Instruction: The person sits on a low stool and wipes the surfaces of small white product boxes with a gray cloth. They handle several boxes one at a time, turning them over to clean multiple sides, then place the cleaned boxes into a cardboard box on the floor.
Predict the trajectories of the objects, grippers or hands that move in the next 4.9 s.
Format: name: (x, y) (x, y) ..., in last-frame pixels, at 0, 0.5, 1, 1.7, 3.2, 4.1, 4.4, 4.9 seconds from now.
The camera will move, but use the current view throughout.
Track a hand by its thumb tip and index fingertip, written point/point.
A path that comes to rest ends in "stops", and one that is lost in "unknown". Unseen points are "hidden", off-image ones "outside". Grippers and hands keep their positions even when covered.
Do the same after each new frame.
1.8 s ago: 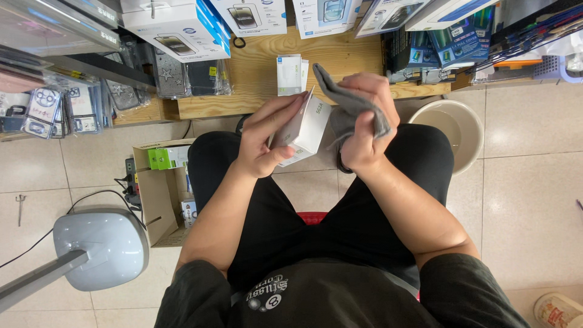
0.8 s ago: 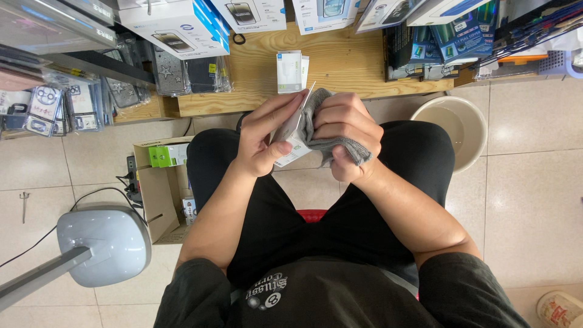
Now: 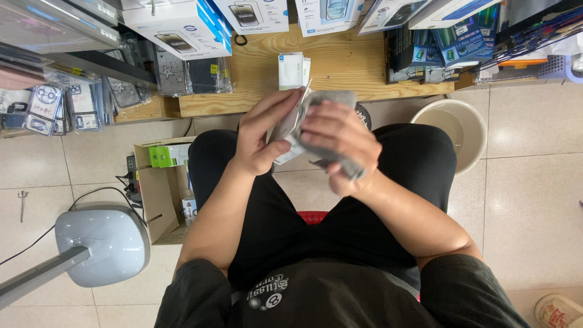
gray cloth: (328, 132) (326, 147) (342, 120) (337, 98) (320, 127) (324, 137) (336, 114) (319, 115)
small white product box: (290, 132) (294, 134) (305, 137) (313, 141) (287, 125) (290, 124) (299, 126) (302, 149)
left hand: (286, 149)/(297, 97) (293, 158)/(302, 105) (296, 160)/(306, 108) (299, 169)/(313, 114) (292, 151)/(285, 99) (291, 138)/(289, 88) (282, 137)/(296, 93) (293, 126)/(310, 92)
right hand: (335, 171)/(300, 142) (334, 165)/(301, 144) (350, 129)/(321, 121) (353, 102)/(317, 96) (343, 157)/(305, 140) (348, 152)/(302, 125) (357, 99)/(318, 89) (332, 124)/(299, 114)

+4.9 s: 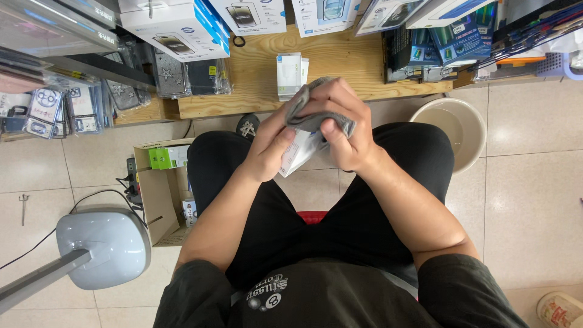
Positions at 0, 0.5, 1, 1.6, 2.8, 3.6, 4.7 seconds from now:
gray cloth: (315, 114) (327, 115) (330, 104) (313, 106) (329, 111) (325, 101) (315, 102)
small white product box: (300, 149) (299, 142) (299, 138) (299, 144) (287, 122) (284, 112) (224, 90)
left hand: (290, 126)/(307, 92) (295, 130)/(304, 89) (287, 129)/(301, 91) (283, 121)/(301, 102) (273, 136)/(282, 96) (265, 120)/(273, 83) (185, 79)/(208, 57)
right hand: (328, 122)/(296, 114) (332, 117)/(306, 118) (332, 95)/(313, 103) (334, 124)/(291, 102) (343, 101)/(310, 94) (350, 80)/(344, 90) (344, 71)/(327, 75)

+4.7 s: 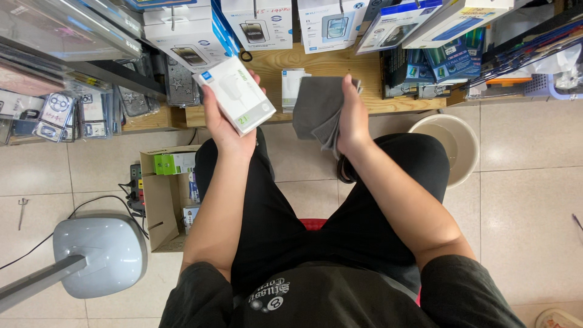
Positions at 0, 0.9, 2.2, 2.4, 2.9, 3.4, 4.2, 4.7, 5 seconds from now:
gray cloth: (322, 108) (333, 35) stops
small white product box: (237, 95) (297, 120) (294, 120) (294, 125) (287, 124) (294, 123) (290, 118) (295, 127) (292, 126)
left hand: (203, 83)/(223, 65) (306, 136)/(303, 94) (303, 127)/(279, 92) (304, 124)/(273, 92) (307, 125)/(270, 96) (318, 143)/(284, 86) (306, 140)/(302, 99) (296, 116)/(300, 106) (290, 107)/(296, 105)
right hand: (349, 80)/(332, 84) (313, 122)/(306, 100) (299, 140)/(302, 133) (304, 138)/(307, 154) (298, 138)/(299, 152) (295, 150)/(301, 127) (290, 154)/(290, 111) (314, 112)/(313, 95) (313, 108)/(307, 94)

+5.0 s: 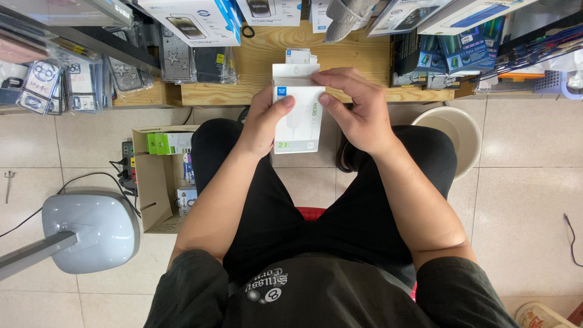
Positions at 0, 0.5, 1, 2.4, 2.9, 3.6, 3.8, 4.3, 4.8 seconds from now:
gray cloth: (349, 16) (349, 16) (349, 16) (318, 83) (330, 82) (266, 115) (305, 112) (350, 75) (276, 108)
small white product box: (297, 114) (303, 122) (297, 114) (295, 129) (283, 102) (239, 80) (284, 80) (293, 87) (271, 61)
left hand: (297, 93)/(303, 90) (306, 98)/(307, 101) (293, 82)/(303, 92) (296, 94)/(312, 70) (274, 86)/(271, 54) (211, 64)/(228, 41) (273, 83)/(248, 44) (282, 89)/(274, 66) (247, 70)/(274, 58)
right hand: (321, 95)/(316, 79) (318, 98)/(306, 92) (316, 90)/(315, 77) (309, 119)/(305, 92) (345, 73)/(354, 88) (264, 159)/(253, 124) (316, 104)/(308, 73) (356, 90)/(351, 45) (260, 161)/(247, 119)

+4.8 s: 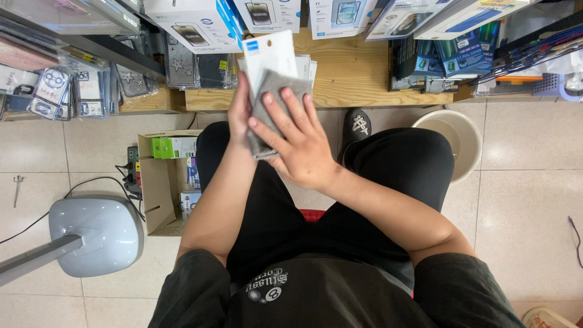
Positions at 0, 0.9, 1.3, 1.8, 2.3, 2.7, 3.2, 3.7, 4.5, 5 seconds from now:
gray cloth: (276, 109) (267, 129) (324, 88) (348, 45) (347, 51) (296, 71) (269, 110) (346, 62) (334, 80) (335, 78)
small white product box: (271, 66) (245, 69) (242, 68) (244, 70) (277, 85) (286, 132) (264, 62) (311, 108) (259, 101) (280, 102)
left hand: (249, 74)/(274, 63) (223, 61)/(246, 51) (204, 60)/(222, 46) (210, 70)/(231, 49) (248, 72)/(273, 61) (265, 84)/(281, 75) (239, 84)/(265, 66) (285, 94)/(310, 92) (224, 83)/(269, 72) (271, 94)/(257, 72)
right hand: (261, 161)/(248, 120) (266, 165)/(249, 138) (345, 72)/(341, 79) (387, 48)/(364, 33) (325, 89)/(328, 80) (281, 124)/(282, 72) (258, 156)/(254, 112) (370, 45)/(365, 53) (367, 60)/(358, 64) (366, 58)/(356, 62)

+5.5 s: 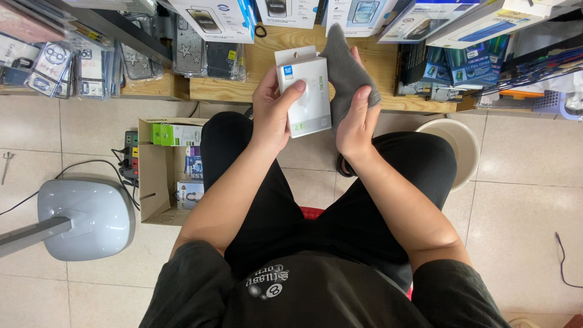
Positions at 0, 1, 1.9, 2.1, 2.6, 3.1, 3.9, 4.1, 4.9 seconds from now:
gray cloth: (346, 75) (470, 134) (463, 170) (461, 169) (462, 158) (404, 129) (402, 77) (346, 78) (374, 58)
small white product box: (305, 93) (176, 13) (206, 12) (207, 13) (228, 175) stops
small white product box: (315, 65) (315, 65) (315, 65) (315, 65) (315, 65) (332, 45) (359, 84) (316, 72) (331, 130)
left hand: (303, 84)/(299, 70) (193, 26)/(165, 6) (217, 25)/(199, 16) (220, 36)/(210, 36) (296, 45)/(294, 31) (343, 64)/(324, 44) (365, 104)/(344, 58) (309, 52)/(321, 48) (327, 90)/(350, 89)
right hand: (366, 88)/(358, 53) (514, 140)/(510, 131) (501, 179)/(515, 160) (499, 178)/(515, 159) (515, 168)/(509, 164) (447, 121)/(436, 124) (413, 62)/(393, 60) (336, 130)/(335, 76) (340, 115)/(357, 61)

